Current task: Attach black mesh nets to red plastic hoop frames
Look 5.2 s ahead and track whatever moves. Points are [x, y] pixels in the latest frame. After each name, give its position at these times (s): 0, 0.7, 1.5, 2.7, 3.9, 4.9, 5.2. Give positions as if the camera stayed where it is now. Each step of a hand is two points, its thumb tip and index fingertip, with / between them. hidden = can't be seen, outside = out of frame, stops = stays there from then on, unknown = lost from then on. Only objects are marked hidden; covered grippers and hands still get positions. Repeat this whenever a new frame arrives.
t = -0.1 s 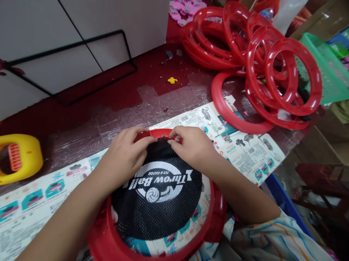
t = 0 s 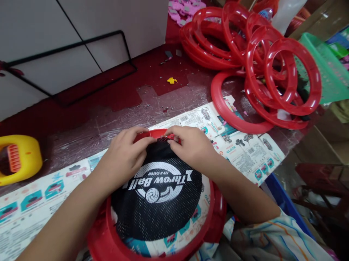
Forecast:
black Throw Ball mesh net: [156, 188] [156, 189] [155, 189] [158, 189] [151, 186] stops
left hand: [144, 146]/[154, 140] [144, 146]/[155, 139] [144, 146]/[154, 139] [153, 147]/[165, 140] [156, 146]/[162, 137] stops
right hand: [171, 139]/[164, 136] [168, 141]/[162, 139] [176, 139]/[169, 135] [175, 138]/[170, 140] [176, 138]/[177, 143] [179, 138]/[180, 142] [173, 147]/[181, 150]

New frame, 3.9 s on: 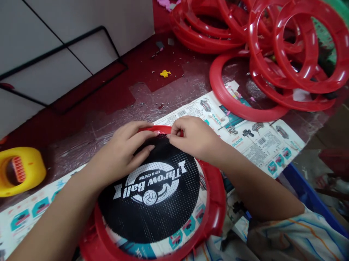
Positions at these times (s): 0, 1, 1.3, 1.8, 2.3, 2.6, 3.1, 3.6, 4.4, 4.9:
red plastic hoop frame: [153, 197] [154, 196] [154, 197] [153, 198] [154, 198] [154, 197] [154, 205] [174, 204] [163, 211] [161, 210]
black Throw Ball mesh net: [149, 188] [149, 189] [149, 190] [148, 189] [149, 189] [149, 188] [150, 186] [158, 199] [153, 206] [152, 204]
left hand: [152, 146]/[158, 135] [151, 147]/[159, 136] [151, 146]/[158, 136] [151, 146]/[158, 136] [151, 146]/[158, 135] [151, 147]/[158, 137] [144, 140]/[144, 127] [130, 171]/[124, 160] [143, 151]/[141, 151] [138, 145]/[137, 151]
right hand: [174, 136]/[175, 141] [177, 135]/[178, 140] [172, 146]/[181, 147] [179, 138]/[182, 143] [181, 136]/[183, 143] [181, 136]/[183, 142] [185, 144]/[188, 143] [163, 162]/[161, 161] [156, 146]/[143, 150] [156, 143]/[146, 143]

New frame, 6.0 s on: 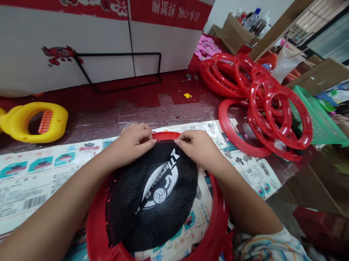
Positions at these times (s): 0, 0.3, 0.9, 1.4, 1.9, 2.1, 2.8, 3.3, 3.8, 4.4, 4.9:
red plastic hoop frame: [156, 203] [155, 204] [154, 203] [154, 204] [162, 215] [171, 230] [175, 239] [178, 250] [170, 241] [165, 234] [166, 234]
black Throw Ball mesh net: [153, 194] [151, 195] [151, 193] [151, 194] [153, 197] [155, 214] [158, 236] [159, 248] [156, 238] [155, 230] [154, 229]
left hand: [157, 139]/[148, 146] [157, 140]/[148, 147] [155, 140]/[147, 147] [155, 140]/[146, 147] [149, 149]/[144, 154] [141, 167]/[136, 175] [154, 171]/[153, 170] [158, 177]/[147, 183] [159, 172]/[153, 177] [157, 166]/[149, 175] [156, 165]/[150, 172]
right hand: [176, 141]/[176, 146] [177, 140]/[177, 146] [175, 138]/[177, 145] [174, 138]/[176, 143] [171, 145]/[170, 142] [164, 158]/[164, 155] [160, 169]/[161, 162] [165, 174]/[168, 179] [171, 173]/[160, 177] [173, 172]/[161, 171] [171, 171]/[159, 168]

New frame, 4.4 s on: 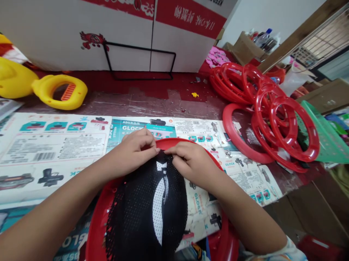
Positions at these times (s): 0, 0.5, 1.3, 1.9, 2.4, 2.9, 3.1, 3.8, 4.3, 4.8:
red plastic hoop frame: [158, 210] [159, 212] [160, 213] [160, 214] [161, 217] [162, 215] [163, 217] [155, 207] [159, 208] [160, 211]
black Throw Ball mesh net: [148, 205] [148, 205] [148, 205] [148, 205] [148, 208] [150, 214] [150, 216] [148, 205] stops
left hand: [160, 146]/[150, 155] [158, 146]/[151, 153] [158, 148]/[164, 143] [159, 153]/[168, 150] [157, 154]/[168, 149] [140, 158]/[145, 142] [156, 150]/[157, 146] [160, 142]/[150, 148] [159, 139]/[152, 146] [158, 140]/[152, 146]
right hand: [174, 154]/[162, 153] [171, 154]/[160, 151] [184, 148]/[177, 144] [181, 146]/[177, 147] [181, 154]/[174, 156] [167, 161]/[172, 159] [163, 154]/[163, 159] [168, 146]/[168, 147] [173, 147]/[161, 144] [173, 149]/[164, 145]

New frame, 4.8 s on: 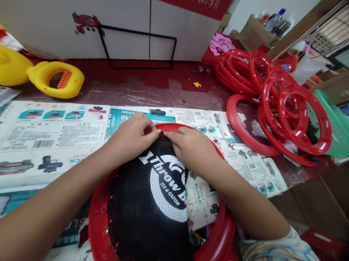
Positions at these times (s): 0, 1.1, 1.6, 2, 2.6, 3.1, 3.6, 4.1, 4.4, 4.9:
red plastic hoop frame: [160, 199] [156, 200] [157, 199] [159, 203] [157, 207] [155, 204] [153, 202] [152, 203] [154, 202] [155, 201]
left hand: [158, 130]/[152, 136] [163, 140]/[171, 134] [162, 140]/[171, 132] [159, 141]/[167, 135] [152, 146]/[165, 136] [150, 147]/[169, 136] [153, 146]/[171, 135] stops
right hand: [174, 139]/[165, 136] [178, 130]/[179, 136] [179, 129]/[180, 135] [180, 144]/[182, 146] [180, 140]/[184, 147] [186, 135]/[184, 141] [184, 133]/[183, 138] [182, 133]/[181, 137] [182, 138]/[184, 142] [192, 136]/[195, 144]

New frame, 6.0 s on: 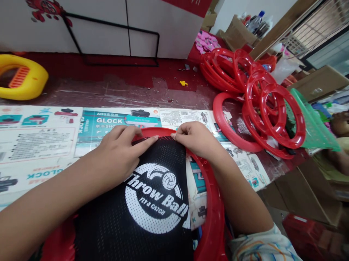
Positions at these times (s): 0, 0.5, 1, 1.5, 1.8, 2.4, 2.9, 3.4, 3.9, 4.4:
red plastic hoop frame: [136, 210] [136, 211] [135, 216] [141, 217] [138, 219] [142, 215] [140, 214] stops
black Throw Ball mesh net: [135, 202] [135, 202] [139, 209] [144, 211] [140, 212] [145, 206] [144, 205] [139, 210] [143, 207] [142, 207]
left hand: [134, 148]/[155, 138] [134, 149]/[155, 138] [118, 147]/[101, 140] [155, 143]/[154, 144] [153, 138]/[149, 145] [148, 132]/[143, 139] [150, 133]/[141, 142] [151, 146]/[150, 135] [158, 160]/[161, 141] [156, 158]/[159, 138]
right hand: [174, 135]/[182, 142] [173, 135]/[178, 143] [164, 156]/[169, 161] [171, 150]/[172, 153] [172, 146]/[158, 150] [167, 138]/[158, 140] [168, 140]/[159, 140] [172, 144]/[174, 152] [172, 135]/[170, 140] [171, 134]/[172, 139]

